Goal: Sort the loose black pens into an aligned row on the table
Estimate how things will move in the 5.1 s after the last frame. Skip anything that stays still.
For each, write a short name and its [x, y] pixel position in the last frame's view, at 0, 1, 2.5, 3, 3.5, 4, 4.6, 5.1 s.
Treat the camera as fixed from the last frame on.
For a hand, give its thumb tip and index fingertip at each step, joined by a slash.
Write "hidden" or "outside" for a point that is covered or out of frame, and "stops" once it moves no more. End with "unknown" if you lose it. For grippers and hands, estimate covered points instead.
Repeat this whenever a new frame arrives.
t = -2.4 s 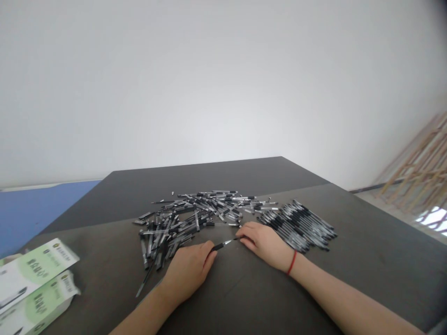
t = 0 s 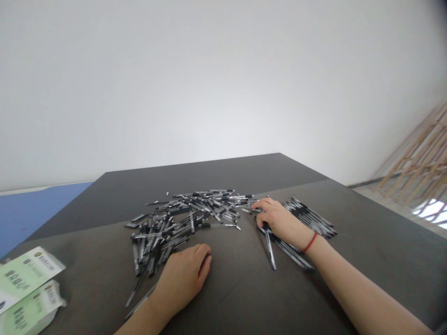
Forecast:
black gel pen: hidden hidden [214, 257] [207, 248] [207, 251] stops
thin pen refill: hidden hidden hidden [239, 238] [235, 237] [235, 238] [221, 248] hidden
right hand: [266, 219]/[262, 227] [223, 227]/[221, 229] [209, 229]/[208, 229] [261, 227]/[263, 229] [259, 226]/[261, 228] [258, 227]/[259, 229] [251, 240]/[242, 234] [258, 236]/[258, 236]

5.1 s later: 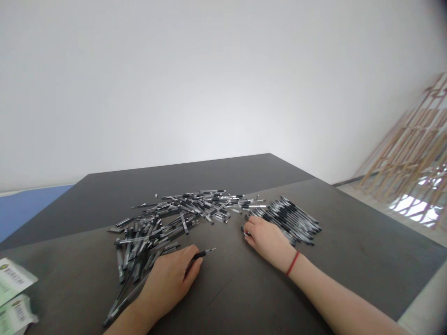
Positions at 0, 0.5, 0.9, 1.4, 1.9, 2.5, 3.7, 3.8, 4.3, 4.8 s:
black gel pen: [199, 255] [200, 254] [199, 254] [199, 253] [201, 255] [205, 257] [208, 259] stops
silver pen tip cone: hidden hidden hidden [216, 244] [211, 251] [214, 254] hidden hidden hidden [219, 255]
left hand: [200, 259]/[198, 263] [199, 259]/[198, 263] [200, 258]/[198, 262] [199, 257]/[196, 262] [200, 260]/[197, 265] [202, 262]/[199, 267] [204, 266]/[203, 266] [204, 265]/[203, 265] [204, 266]/[206, 261] [204, 265]/[208, 256]
right hand: [248, 236]/[248, 236] [247, 236]/[242, 237] [236, 243]/[229, 243] [214, 243]/[217, 242] [214, 252]/[214, 254] [213, 256]/[215, 260] [215, 258]/[219, 264] stops

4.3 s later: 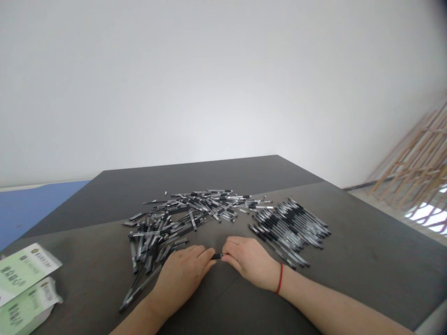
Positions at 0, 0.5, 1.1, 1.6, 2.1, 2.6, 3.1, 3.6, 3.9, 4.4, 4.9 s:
black gel pen: [216, 256] [216, 255] [218, 259] [214, 256] [215, 256] [212, 254] [214, 258] [219, 265] [216, 260] [211, 252] [216, 256]
silver pen tip cone: hidden [226, 253] [225, 258] [225, 254] [224, 255] [222, 250] [226, 256] [232, 265] [228, 259] [223, 249] hidden
clear pen cap: hidden hidden hidden hidden hidden hidden hidden hidden hidden [237, 246] [231, 254]
left hand: [211, 263]/[213, 258] [212, 261]/[216, 253] [214, 265]/[217, 256] [211, 261]/[213, 258] [212, 261]/[214, 257] [209, 257]/[212, 251] [213, 262]/[213, 264] [217, 271]/[216, 273] [214, 264]/[214, 266] [209, 256]/[211, 256] [211, 262]/[217, 258]
right hand: [222, 258]/[225, 261] [225, 257]/[226, 259] [225, 262]/[232, 267] [225, 258]/[227, 255] [226, 257]/[230, 259] [228, 247]/[230, 245] [226, 220]/[223, 220] [202, 216]/[200, 218] [209, 221]/[207, 220] [236, 250]/[232, 251] [226, 259]/[223, 260]

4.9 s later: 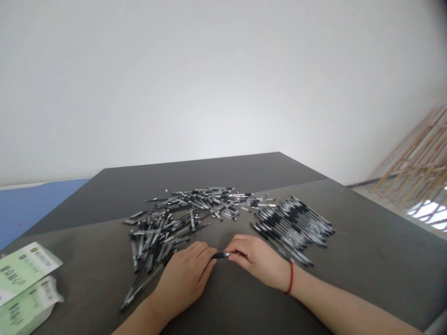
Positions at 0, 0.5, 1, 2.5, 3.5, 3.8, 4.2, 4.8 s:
black gel pen: [218, 255] [218, 257] [234, 243] hidden hidden hidden hidden hidden
black gel pen: hidden hidden hidden hidden [204, 245] [190, 246] [215, 261] [207, 249]
left hand: [212, 261]/[218, 256] [213, 263]/[218, 258] [209, 257]/[214, 252] [217, 272]/[216, 278] [202, 238]/[205, 238] [200, 235]/[205, 241] [214, 262]/[215, 268] [208, 254]/[208, 249]
right hand: [228, 257]/[225, 259] [228, 258]/[225, 260] [253, 240]/[252, 241] [225, 241]/[223, 242] [216, 264]/[220, 268] [220, 243]/[220, 247] [209, 226]/[209, 226] [243, 232]/[243, 234]

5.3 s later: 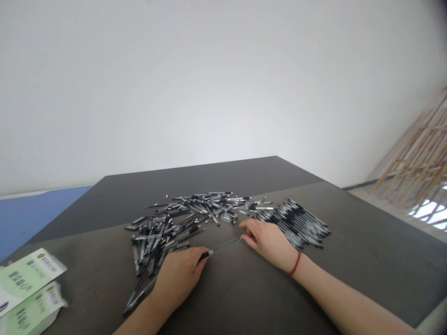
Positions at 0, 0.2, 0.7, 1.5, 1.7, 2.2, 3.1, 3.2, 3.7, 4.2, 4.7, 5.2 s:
black gel pen: [204, 256] [204, 257] [204, 253] [204, 255] [204, 255] [205, 255] [205, 256] [205, 256] [207, 256] [209, 257] [215, 262] [219, 273]
left hand: [206, 257]/[209, 255] [207, 257]/[210, 256] [204, 255]/[205, 252] [203, 258]/[206, 255] [203, 258]/[205, 256] [203, 259]/[206, 256] [203, 259]/[206, 257] [203, 259]/[206, 257] [208, 261]/[208, 258] [210, 260]/[209, 256] [215, 266]/[213, 272] [220, 277]/[215, 278]
right hand: [244, 236]/[240, 230] [237, 245]/[235, 242] [247, 234]/[250, 236] [245, 237]/[249, 239] [247, 235]/[250, 236] [246, 236]/[250, 239] [246, 236]/[251, 238] [246, 235]/[251, 238] [243, 240]/[249, 242] [242, 243]/[238, 241] [222, 262]/[225, 263] [200, 240]/[198, 240]

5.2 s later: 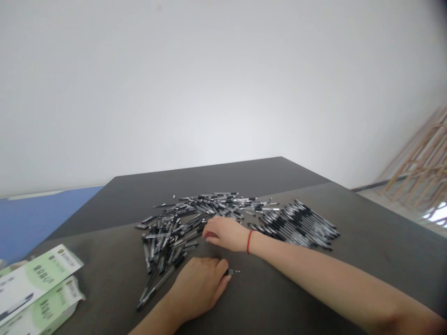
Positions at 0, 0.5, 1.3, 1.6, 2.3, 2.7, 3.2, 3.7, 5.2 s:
black gel pen: [226, 272] [223, 265] [217, 257] [217, 257] [219, 258] [219, 258] [218, 257] [221, 261] [224, 264]
clear pen cap: hidden hidden [235, 250] [239, 246] [231, 241] [231, 236] [232, 229] stops
silver pen tip cone: hidden hidden hidden hidden hidden hidden [238, 248] [228, 258] [228, 263]
left hand: [227, 276]/[223, 277] [225, 269]/[220, 272] [220, 260]/[215, 266] [220, 261]/[216, 266] [222, 261]/[218, 266] [221, 261]/[217, 266] [222, 261]/[217, 266] [221, 266]/[218, 270] [224, 269]/[221, 272]
right hand: [208, 240]/[206, 239] [201, 232]/[201, 231] [233, 256]/[232, 252] [235, 252]/[235, 249] [232, 243]/[231, 239] [212, 220]/[213, 222] [239, 250]/[236, 251] [230, 261]/[230, 265] [231, 262]/[234, 265]

